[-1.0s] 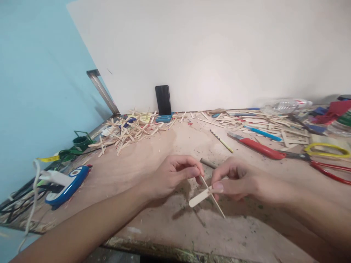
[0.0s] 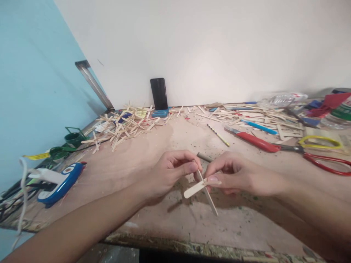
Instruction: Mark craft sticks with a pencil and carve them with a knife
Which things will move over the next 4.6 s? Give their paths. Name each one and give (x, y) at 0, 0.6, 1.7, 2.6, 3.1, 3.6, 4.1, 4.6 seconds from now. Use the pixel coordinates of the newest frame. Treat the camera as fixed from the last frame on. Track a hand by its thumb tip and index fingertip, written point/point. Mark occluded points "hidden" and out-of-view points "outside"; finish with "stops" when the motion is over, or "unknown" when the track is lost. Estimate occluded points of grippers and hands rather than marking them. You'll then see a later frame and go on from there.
interlocked wooden craft stick cross: (204, 183) (203, 183) (206, 163) (203, 165) (204, 164) (205, 171) (200, 157) (204, 154)
left hand: (204, 164)/(200, 172) (203, 162)/(200, 172) (192, 153)/(195, 160) (191, 157)/(198, 164) (192, 158)/(199, 164) (194, 162)/(204, 167) (191, 150)/(194, 152) (187, 145)/(189, 147)
right hand: (205, 184)/(211, 194) (201, 181)/(209, 191) (201, 176)/(196, 165) (200, 173)/(189, 151) (202, 173)/(190, 148) (204, 178)/(189, 152) (198, 172)/(189, 156) (197, 172)/(194, 157)

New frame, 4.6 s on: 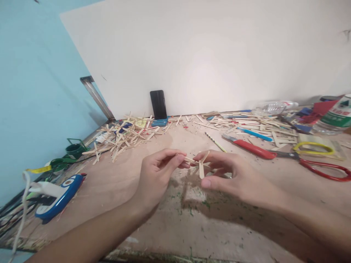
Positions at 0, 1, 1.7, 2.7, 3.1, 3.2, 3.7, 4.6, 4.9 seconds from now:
interlocked wooden craft stick cross: (201, 164) (200, 162) (200, 172) (198, 166) (200, 173) (199, 172) (207, 191) (195, 168) (195, 167)
left hand: (185, 155)/(187, 157) (193, 163)/(192, 160) (192, 171)/(198, 173) (193, 168)/(194, 169) (201, 168)/(196, 170) (202, 170)/(195, 172) (206, 190)/(204, 190) (195, 164)/(193, 167) (195, 163)/(192, 159)
right hand: (195, 182)/(192, 167) (198, 171)/(201, 158) (195, 183)/(186, 168) (199, 171)/(187, 155) (201, 166)/(196, 167) (199, 161)/(194, 163) (200, 183)/(217, 191) (197, 167)/(201, 175) (199, 171)/(200, 184)

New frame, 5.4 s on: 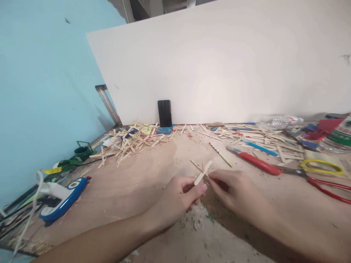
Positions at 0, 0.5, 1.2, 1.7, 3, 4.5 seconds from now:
interlocked wooden craft stick cross: (203, 173) (205, 172) (200, 172) (203, 173) (203, 172) (207, 186)
left hand: (211, 185)/(203, 200) (202, 176)/(195, 190) (198, 177)/(192, 192) (200, 174)/(198, 192) (197, 171)/(196, 183) (198, 186)/(202, 187)
right hand: (208, 178)/(215, 192) (210, 179)/(218, 193) (214, 181)/(215, 195) (217, 184)/(208, 184) (203, 178)/(205, 190) (201, 180)/(210, 191)

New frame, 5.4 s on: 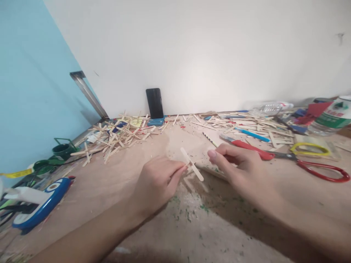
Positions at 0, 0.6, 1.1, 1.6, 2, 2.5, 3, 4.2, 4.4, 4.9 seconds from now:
left hand: (185, 167)/(187, 170) (185, 171)/(190, 177) (187, 170)/(192, 174) (188, 173)/(196, 173) (188, 174)/(196, 174) (186, 167)/(184, 176) (187, 168)/(180, 183) (186, 171)/(183, 183) (186, 169)/(188, 176) (186, 173)/(190, 178)
right hand: (206, 152)/(214, 169) (190, 173)/(207, 196) (188, 171)/(200, 193) (187, 175)/(204, 195) (187, 179)/(201, 192) (190, 167)/(198, 180) (197, 167)/(211, 185) (192, 174)/(205, 193) (195, 172)/(203, 191) (194, 171)/(205, 191)

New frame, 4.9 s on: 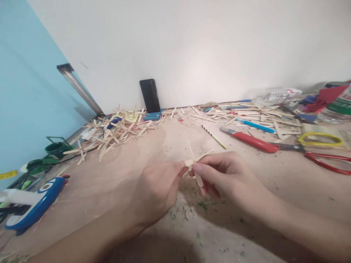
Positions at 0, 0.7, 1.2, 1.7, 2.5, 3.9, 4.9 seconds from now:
interlocked wooden craft stick cross: (194, 163) (192, 163) (195, 173) (193, 178) (192, 175) (188, 203) (190, 173)
left hand: (181, 170)/(187, 175) (180, 166)/(187, 165) (178, 184)/(190, 173) (184, 178)/(188, 178) (186, 176)/(192, 177) (191, 179)/(198, 181) (185, 161)/(195, 166)
right hand: (189, 169)/(201, 190) (191, 169)/(206, 187) (204, 172)/(186, 170) (209, 173)/(193, 184) (200, 175)/(192, 181) (189, 195)/(197, 208) (188, 179)/(201, 192)

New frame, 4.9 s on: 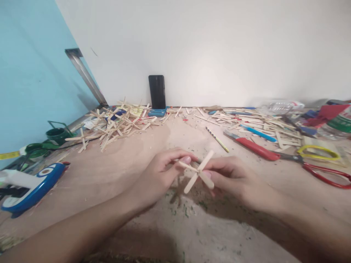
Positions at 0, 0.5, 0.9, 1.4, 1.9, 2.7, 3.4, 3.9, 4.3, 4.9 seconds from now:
interlocked wooden craft stick cross: (198, 172) (200, 157) (202, 159) (209, 165) (207, 170) (199, 157) (196, 195) (198, 207) (196, 211) (198, 174)
left hand: (193, 159)/(202, 165) (193, 171)/(188, 182) (191, 167)/(185, 185) (196, 168)/(193, 186) (197, 173)/(206, 183) (189, 163)/(194, 172) (192, 190)/(176, 196) (192, 202)/(186, 207) (190, 207)/(177, 205) (190, 166)/(187, 179)
right hand: (197, 177)/(207, 191) (197, 162)/(202, 175) (204, 154)/(203, 168) (210, 165)/(212, 176) (207, 173)/(220, 196) (200, 163)/(197, 165) (201, 189)/(196, 196) (200, 205)/(200, 209) (201, 207)/(201, 213) (204, 174)/(203, 180)

